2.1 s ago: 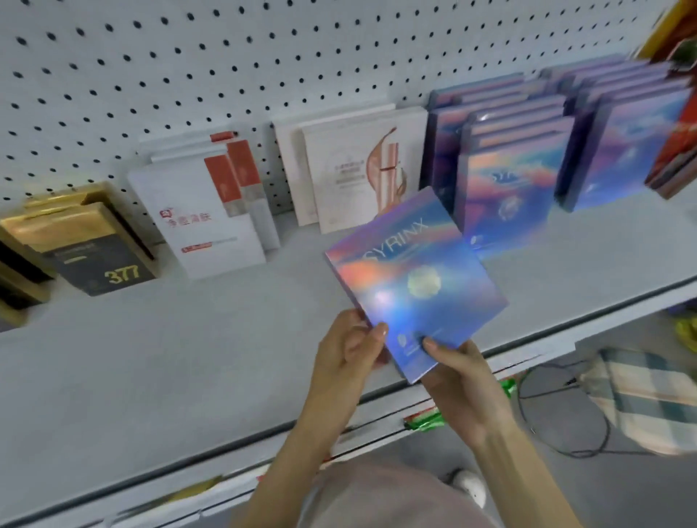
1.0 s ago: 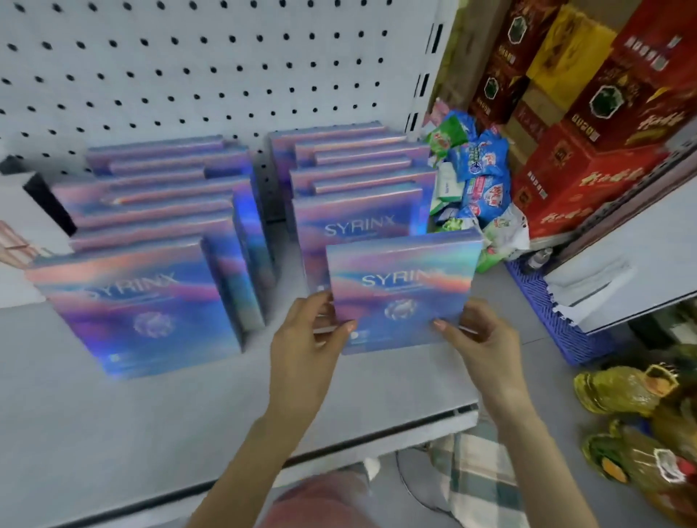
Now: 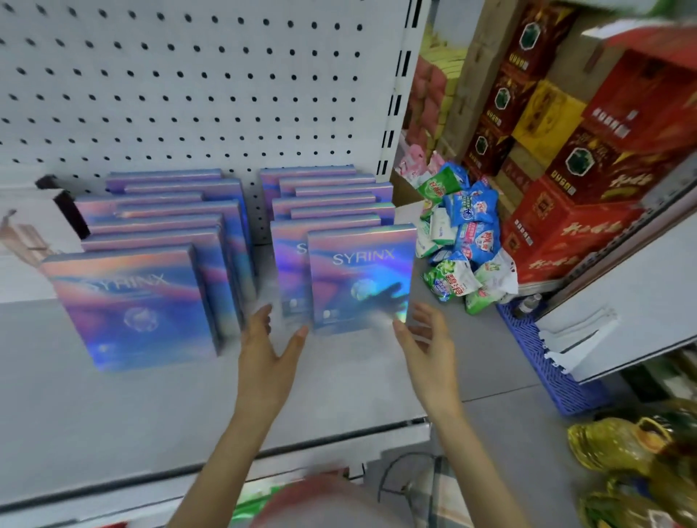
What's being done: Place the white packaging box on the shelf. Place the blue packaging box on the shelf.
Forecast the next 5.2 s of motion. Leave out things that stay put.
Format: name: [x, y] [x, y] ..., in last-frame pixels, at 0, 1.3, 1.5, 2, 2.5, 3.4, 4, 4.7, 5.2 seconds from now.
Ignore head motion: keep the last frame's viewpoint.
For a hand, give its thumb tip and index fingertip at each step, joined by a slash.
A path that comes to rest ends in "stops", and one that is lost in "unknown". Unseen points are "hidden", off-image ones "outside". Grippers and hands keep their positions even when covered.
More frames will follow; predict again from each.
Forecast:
right hand: [395, 322]/[409, 302] outside unknown

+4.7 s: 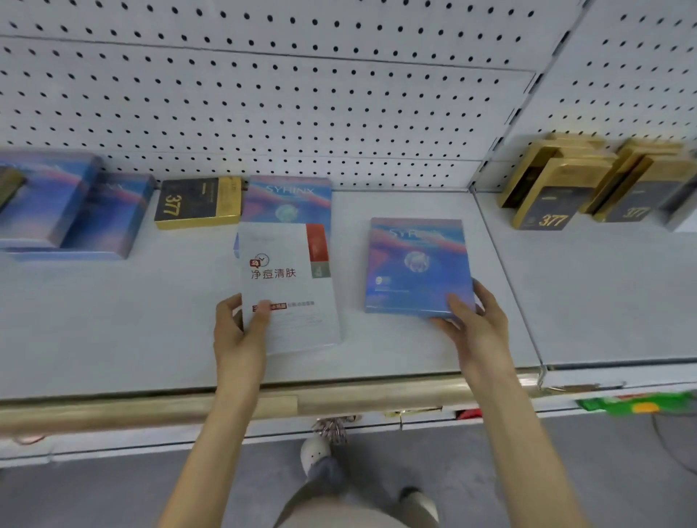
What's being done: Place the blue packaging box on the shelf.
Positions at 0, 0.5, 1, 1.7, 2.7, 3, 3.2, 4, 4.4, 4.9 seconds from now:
white box with red corner: [289, 286] [471, 307] outside outside outside outside stops
iridescent blue SYRINX box: [418, 267] [693, 340] outside outside outside outside outside outside outside outside
left hand: [261, 298]/[250, 292] [422, 329]/[415, 312] [673, 490]/[660, 468] outside outside outside outside outside outside outside
right hand: [446, 298]/[458, 281] outside/[642, 363] outside outside outside outside outside outside outside outside

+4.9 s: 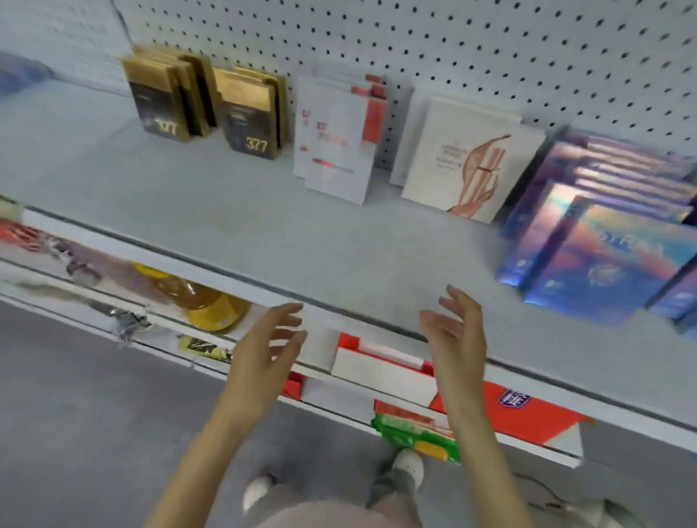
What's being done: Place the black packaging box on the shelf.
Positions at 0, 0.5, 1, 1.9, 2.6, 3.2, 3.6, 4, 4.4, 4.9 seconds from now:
left hand: [300, 334]/[305, 309] outside outside outside outside outside outside outside outside outside
right hand: [418, 313]/[445, 285] [51, 354]/[68, 317] outside outside outside outside outside outside outside outside

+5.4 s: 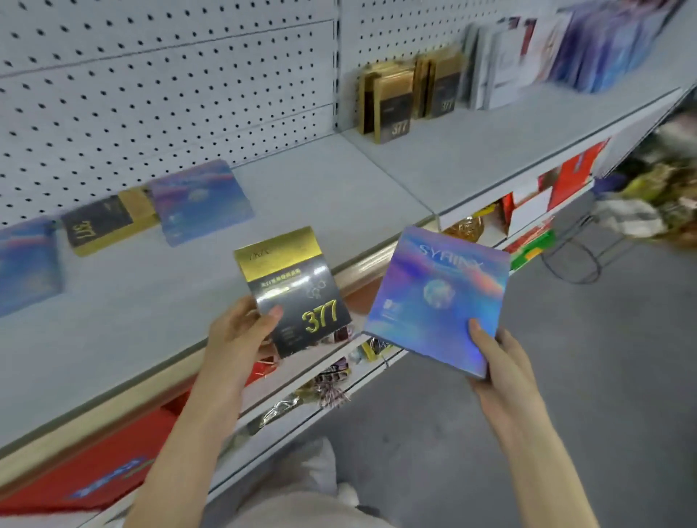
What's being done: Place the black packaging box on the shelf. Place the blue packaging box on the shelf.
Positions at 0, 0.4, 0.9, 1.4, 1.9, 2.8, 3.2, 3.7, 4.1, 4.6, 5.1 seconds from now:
black and gold 377 box: [293, 291] [383, 184] [439, 107] [444, 90] [443, 91] [443, 91] [443, 91] [443, 91] [443, 91] hidden hidden
iridescent blue SYRINX box: [439, 298] [481, 190] [523, 116] [541, 103] [603, 102] [688, 62] [672, 41] [664, 33] [690, 25] hidden hidden
left hand: [281, 312]/[285, 296] [376, 203]/[374, 194] [433, 121]/[426, 117] [440, 101]/[425, 98] [569, 116]/[562, 128] [659, 84]/[661, 80] [641, 67]/[639, 67] [634, 61]/[631, 59] [675, 100]/[663, 95] outside [660, 262]/[643, 266]
right hand: [469, 321]/[463, 314] [503, 205]/[501, 201] [547, 119]/[540, 127] [559, 112]/[557, 113] [618, 113]/[612, 113] [686, 85]/[685, 78] [666, 61]/[665, 58] [650, 53]/[656, 48] [678, 83]/[675, 73] [695, 191]/[661, 182] [634, 231]/[606, 229]

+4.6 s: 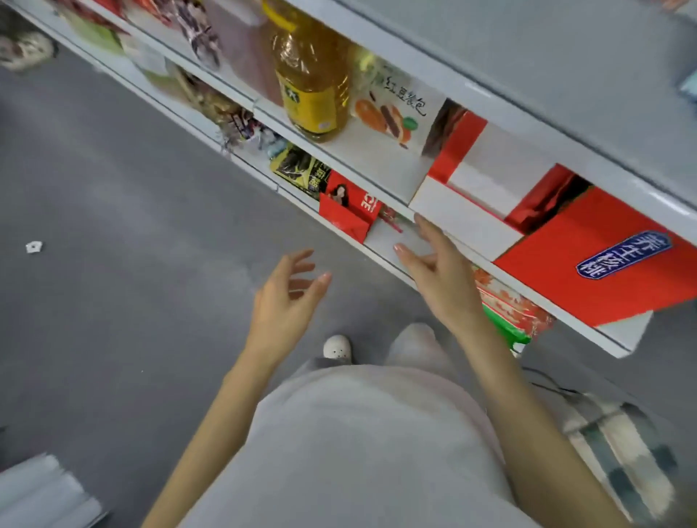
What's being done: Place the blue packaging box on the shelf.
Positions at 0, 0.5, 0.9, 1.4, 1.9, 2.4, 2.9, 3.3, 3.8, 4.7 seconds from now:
left hand: [325, 272]/[316, 250] [212, 170]/[207, 155] outside outside outside outside outside outside outside outside
right hand: [395, 244]/[413, 209] [261, 141]/[268, 123] outside outside outside outside outside outside outside outside

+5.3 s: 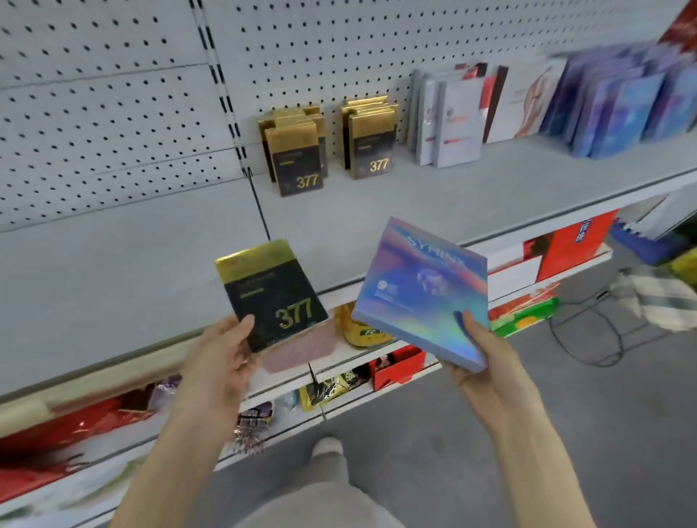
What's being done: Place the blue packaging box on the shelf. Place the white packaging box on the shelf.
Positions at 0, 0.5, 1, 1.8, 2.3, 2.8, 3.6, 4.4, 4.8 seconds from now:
black and gold 377 box: [271, 295] [379, 168] [389, 145] [436, 118] hidden hidden hidden hidden hidden
iridescent blue SYRINX box: [425, 292] [476, 170] [473, 136] [581, 133] outside outside outside outside hidden
left hand: [255, 324]/[256, 313] [368, 192]/[359, 178] [376, 167]/[368, 161] [533, 161]/[524, 162] [676, 196]/[674, 186] [692, 170]/[691, 163] [670, 131]/[657, 133] [682, 195]/[677, 189] outside/[689, 324]
right hand: [459, 316]/[444, 303] [500, 186]/[493, 191] [493, 158]/[486, 159] [586, 172]/[574, 164] outside outside [694, 126]/[694, 114] outside outside/[679, 284]

